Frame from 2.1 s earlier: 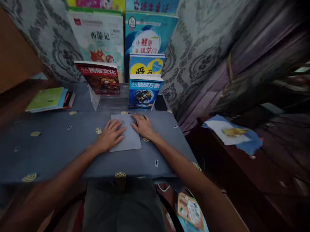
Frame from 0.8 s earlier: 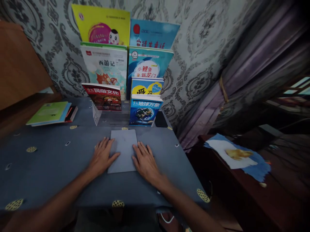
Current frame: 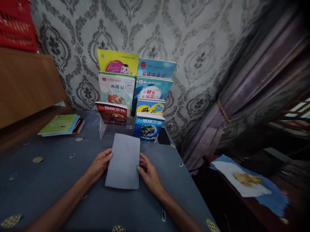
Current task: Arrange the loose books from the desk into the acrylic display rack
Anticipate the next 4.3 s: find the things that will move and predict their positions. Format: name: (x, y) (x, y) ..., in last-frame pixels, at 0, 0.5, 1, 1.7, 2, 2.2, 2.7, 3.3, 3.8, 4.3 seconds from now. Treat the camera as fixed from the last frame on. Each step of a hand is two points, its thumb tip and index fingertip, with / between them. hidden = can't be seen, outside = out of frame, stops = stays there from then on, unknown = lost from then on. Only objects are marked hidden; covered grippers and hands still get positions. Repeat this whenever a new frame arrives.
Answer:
gray notebook: (124, 160) (120, 147) (123, 151) (118, 156) (116, 157) (117, 155) (113, 152) (110, 133) (112, 120) (112, 99)
left hand: (116, 153)/(119, 151) (109, 147)/(113, 143) (112, 153)/(117, 149) (113, 152)/(113, 155) (110, 151)/(111, 154) (111, 150)/(112, 151) (106, 149)/(106, 142) (102, 135)/(105, 128) (104, 122)/(106, 115) (103, 104)/(102, 92)
right hand: (138, 166)/(138, 153) (134, 153)/(130, 151) (135, 157)/(132, 152) (133, 162)/(130, 154) (132, 165)/(128, 157) (131, 163)/(127, 156) (127, 160)/(123, 158) (120, 139)/(119, 138) (122, 124)/(120, 123) (123, 107)/(121, 103)

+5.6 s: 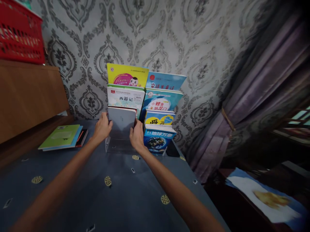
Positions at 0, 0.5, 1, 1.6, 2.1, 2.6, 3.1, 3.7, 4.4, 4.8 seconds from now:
left hand: (111, 121)/(110, 115) (109, 119)/(110, 118) (108, 119)/(109, 119) (108, 119)/(108, 119) (108, 118)/(108, 119) (108, 119)/(107, 120) (109, 120)/(107, 121) (109, 119)/(108, 120) (105, 125)/(105, 123) (78, 138)/(72, 135)
right hand: (132, 128)/(133, 119) (133, 124)/(132, 122) (133, 128)/(134, 121) (133, 131)/(131, 124) (132, 131)/(132, 124) (133, 133)/(133, 125) (133, 142)/(131, 133) (132, 159)/(127, 151) (132, 159)/(128, 153) (131, 159)/(128, 154)

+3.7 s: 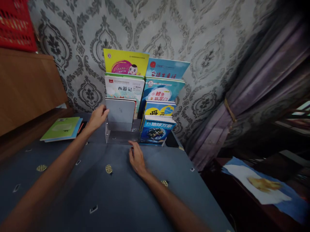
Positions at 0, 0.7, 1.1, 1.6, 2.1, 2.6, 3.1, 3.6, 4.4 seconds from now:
green book with boy playing guitar on cover: (61, 128) (61, 128) (61, 128) (58, 128) (57, 131) (59, 134) (79, 152) (101, 171) (118, 172)
left hand: (108, 110)/(107, 112) (104, 116)/(104, 115) (78, 130)/(72, 127) (66, 134)/(67, 134) (62, 138)/(67, 136) (49, 148)/(58, 138) unknown
right hand: (131, 149)/(126, 141) (132, 149)/(128, 143) (131, 149)/(128, 144) (131, 150)/(127, 146) (130, 150)/(126, 146) (130, 150)/(125, 147) (129, 151)/(125, 150) (129, 152)/(123, 151) (126, 167)/(124, 158)

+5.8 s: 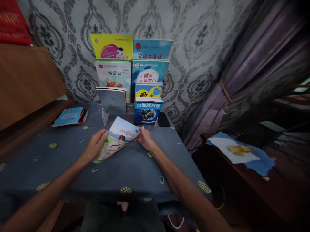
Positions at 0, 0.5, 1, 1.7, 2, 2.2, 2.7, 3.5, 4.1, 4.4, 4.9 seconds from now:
green book with boy playing guitar on cover: (116, 139) (122, 150) stops
left hand: (110, 133)/(108, 139) (112, 141)/(110, 143) (111, 138)/(114, 133) (112, 138)/(115, 134) (112, 138)/(116, 136) (112, 138)/(115, 136) (112, 138)/(115, 135) (112, 138)/(115, 136) (112, 138)/(115, 136) (112, 138)/(114, 135) (112, 135)/(112, 131)
right hand: (140, 127)/(132, 131) (129, 139)/(133, 142) (116, 144)/(112, 138) (129, 138)/(126, 133) (132, 135)/(128, 132) (133, 136)/(129, 132) (136, 145)/(129, 143) (112, 183)/(101, 177) (133, 174)/(125, 170) (127, 159)/(125, 150) (123, 152)/(121, 144)

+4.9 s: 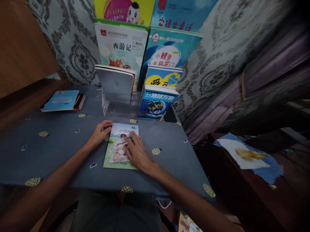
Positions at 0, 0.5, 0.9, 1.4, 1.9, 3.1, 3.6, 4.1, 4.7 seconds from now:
green book with boy playing guitar on cover: (123, 145) (123, 143) (125, 124) (126, 122) (126, 123) (124, 121) (123, 118) (126, 120) (123, 120)
left hand: (112, 128)/(113, 123) (116, 126)/(116, 126) (111, 103)/(114, 106) (112, 110)/(119, 117) (112, 110)/(119, 116) (111, 115)/(116, 120) (110, 111)/(114, 111) (122, 120)/(116, 110) (110, 109)/(115, 110)
right hand: (124, 147)/(123, 138) (132, 140)/(137, 126) (138, 121)/(133, 121) (138, 125)/(135, 122) (138, 126)/(135, 121) (137, 128)/(134, 121) (135, 129)/(133, 120) (135, 129)/(134, 128) (133, 130)/(130, 126)

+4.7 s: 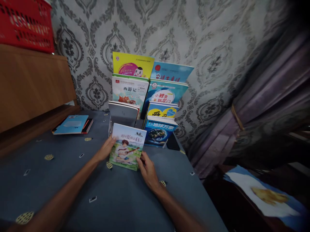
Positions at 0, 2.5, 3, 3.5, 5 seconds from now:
green book with boy playing guitar on cover: (127, 147) (126, 109) (125, 114) stops
left hand: (117, 136)/(121, 136) (113, 110)/(115, 110) (113, 113)/(113, 110) (113, 108)/(113, 111) (121, 116)/(126, 111)
right hand: (137, 157)/(134, 153) (136, 118)/(137, 108) (136, 119)/(136, 111) stops

